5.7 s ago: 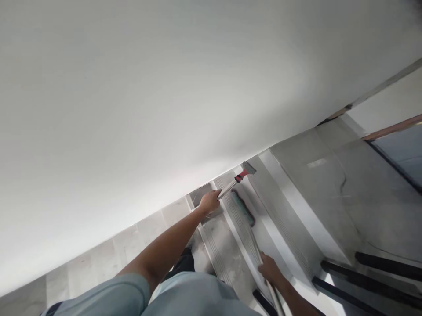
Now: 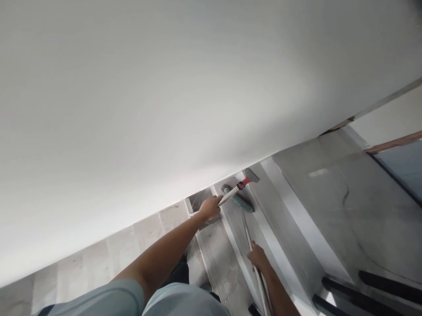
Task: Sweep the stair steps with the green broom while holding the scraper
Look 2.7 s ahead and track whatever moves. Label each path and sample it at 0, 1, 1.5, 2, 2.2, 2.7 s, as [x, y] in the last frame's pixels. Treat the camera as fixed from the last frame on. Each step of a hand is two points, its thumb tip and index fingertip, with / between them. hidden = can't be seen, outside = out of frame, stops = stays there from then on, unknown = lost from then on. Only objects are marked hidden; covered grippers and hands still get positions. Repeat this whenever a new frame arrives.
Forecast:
green broom: [249, 239] [244, 230] [252, 249] [218, 256] [208, 258] [210, 258]
red-handled metal scraper: [226, 197] [226, 198] [220, 209] [165, 272] [140, 295] outside
left hand: [216, 209]/[223, 201] [216, 210]/[222, 203] [213, 223]/[219, 218] [159, 297]/[163, 291] outside outside
right hand: [252, 256]/[252, 243] [251, 256]/[249, 239] [281, 304]/[269, 272] unknown

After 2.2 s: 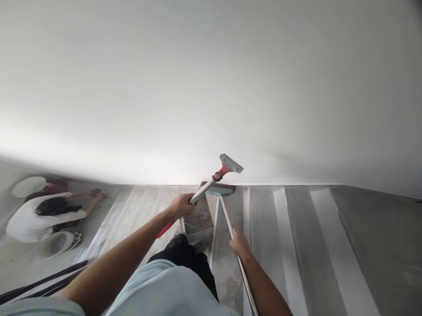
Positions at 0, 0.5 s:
red-handled metal scraper: [198, 195] [152, 193]
left hand: [191, 208]/[193, 206] [147, 205]/[149, 203]
right hand: [234, 242]/[232, 231] [233, 262]/[236, 249]

